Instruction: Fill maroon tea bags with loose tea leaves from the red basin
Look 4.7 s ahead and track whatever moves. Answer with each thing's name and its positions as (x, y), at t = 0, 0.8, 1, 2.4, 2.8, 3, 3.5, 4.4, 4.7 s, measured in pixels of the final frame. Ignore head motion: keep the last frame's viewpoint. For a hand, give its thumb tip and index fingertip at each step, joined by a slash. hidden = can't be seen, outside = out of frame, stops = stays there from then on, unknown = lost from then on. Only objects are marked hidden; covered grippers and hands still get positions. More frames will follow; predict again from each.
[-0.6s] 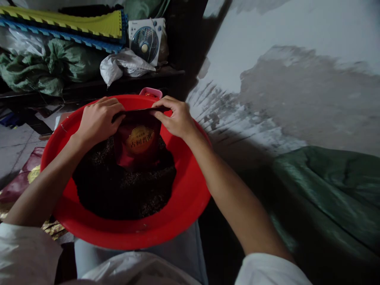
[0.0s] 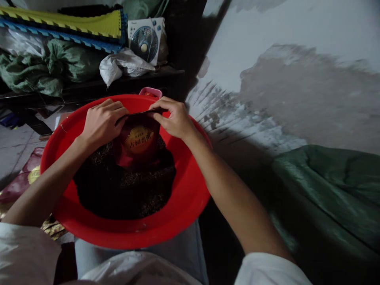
left hand: (126, 119)/(131, 116) (126, 120)/(127, 119) (126, 119)/(125, 119) (131, 122)/(131, 120) (135, 123)/(135, 121) (135, 122)/(134, 121) (130, 118)/(130, 115) (128, 119)/(129, 115) (133, 121)/(133, 121)
right hand: (147, 113)/(147, 114) (147, 116)/(145, 117) (146, 116)/(145, 117) (140, 120)/(140, 119) (138, 122)/(138, 121) (138, 120)/(138, 121) (142, 116)/(142, 115) (142, 115)/(142, 115) (138, 120)/(139, 121)

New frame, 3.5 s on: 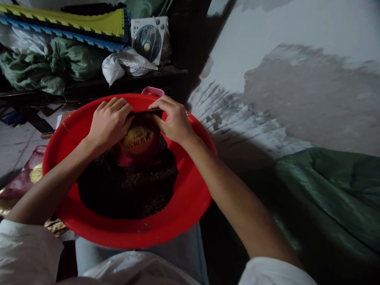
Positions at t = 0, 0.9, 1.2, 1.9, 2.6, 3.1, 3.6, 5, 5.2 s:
filled maroon tea bag with gold label: (138, 140) (139, 141) (137, 143) (135, 144) (133, 143) (133, 144) (132, 143) (141, 134) (142, 134)
left hand: (133, 117)/(133, 114) (131, 118)/(132, 114) (136, 120)/(135, 120) (137, 119)/(135, 118) (132, 115)/(132, 112) (136, 118)/(135, 116) (133, 115)/(134, 113) (126, 130)/(130, 123) (131, 132)/(132, 123)
right hand: (145, 115)/(145, 114) (145, 114)/(145, 114) (141, 119)/(142, 120) (141, 118)/(143, 119) (147, 112)/(147, 109) (144, 116)/(144, 114) (146, 113)/(147, 110) (166, 102)/(169, 100) (161, 105)/(168, 102)

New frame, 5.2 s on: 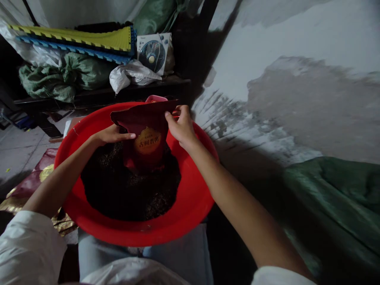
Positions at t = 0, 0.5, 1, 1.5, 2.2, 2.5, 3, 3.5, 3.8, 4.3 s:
filled maroon tea bag with gold label: (147, 139) (145, 136) (138, 133) (139, 121) (138, 125) (140, 128) (139, 131) stops
left hand: (137, 136)/(138, 128) (136, 133)/(137, 125) (125, 125)/(125, 119) (123, 110)/(122, 109) (133, 129)/(132, 115) (135, 130)/(132, 120) (136, 130)/(133, 119) (135, 130)/(134, 119) (135, 130)/(132, 119) (136, 128)/(130, 124)
right hand: (165, 113)/(172, 110) (161, 117)/(167, 112) (149, 120)/(149, 121) (149, 134)/(140, 117) (142, 132)/(142, 118) (141, 134)/(141, 117) (141, 131)/(142, 122) (139, 131)/(141, 125) (140, 131)/(141, 123) (144, 123)/(140, 121)

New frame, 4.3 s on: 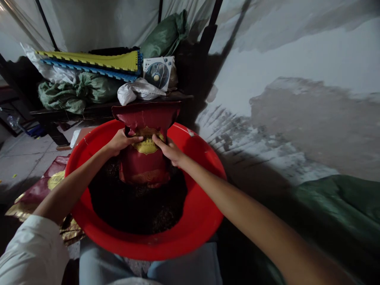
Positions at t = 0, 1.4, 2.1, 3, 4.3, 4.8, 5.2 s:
filled maroon tea bag with gold label: (146, 143) (147, 148) (144, 153) (146, 154) (145, 156) (121, 131) outside
left hand: (144, 140)/(139, 135) (137, 131)/(136, 126) (130, 131)/(126, 131) (135, 133)/(136, 132) (141, 135)/(137, 138) (103, 102)/(96, 114) outside
right hand: (152, 135)/(148, 133) (162, 129)/(160, 125) (164, 133)/(167, 141) (162, 138)/(165, 143) (157, 140)/(158, 136) (144, 163)/(142, 152) (140, 184)/(140, 164)

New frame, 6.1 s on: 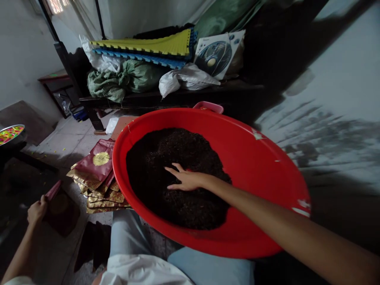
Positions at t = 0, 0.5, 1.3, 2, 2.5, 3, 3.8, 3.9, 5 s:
filled maroon tea bag with gold label: (61, 208) (74, 219) (82, 229) (82, 229) (81, 231) (81, 231) (81, 231) (81, 231) hidden
empty maroon tea bag with gold label: (96, 162) (96, 162) (96, 162) (96, 162) (96, 162) (98, 159) (85, 164) (83, 165) (162, 102)
left hand: (48, 194)/(46, 206) (71, 213)/(66, 213) (78, 231)/(77, 231) (78, 227)/(76, 228) unknown
right hand: (168, 189)/(166, 167) (168, 187)/(166, 167) (166, 174)/(155, 168) (166, 177)/(152, 171) (166, 176)/(151, 171) (165, 177)/(159, 175) (161, 186)/(151, 181) (160, 188)/(150, 181) (191, 180)/(188, 180)

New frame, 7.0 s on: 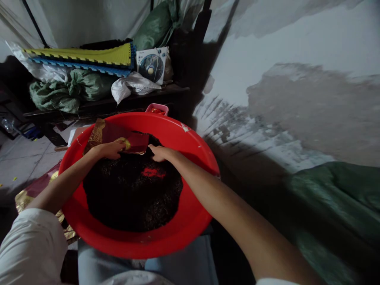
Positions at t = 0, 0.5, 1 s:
left hand: (118, 155)/(127, 150) (117, 156)/(126, 150) (133, 153)/(130, 154)
right hand: (152, 159)/(148, 146) (150, 158)/(147, 140) (146, 163)/(137, 150)

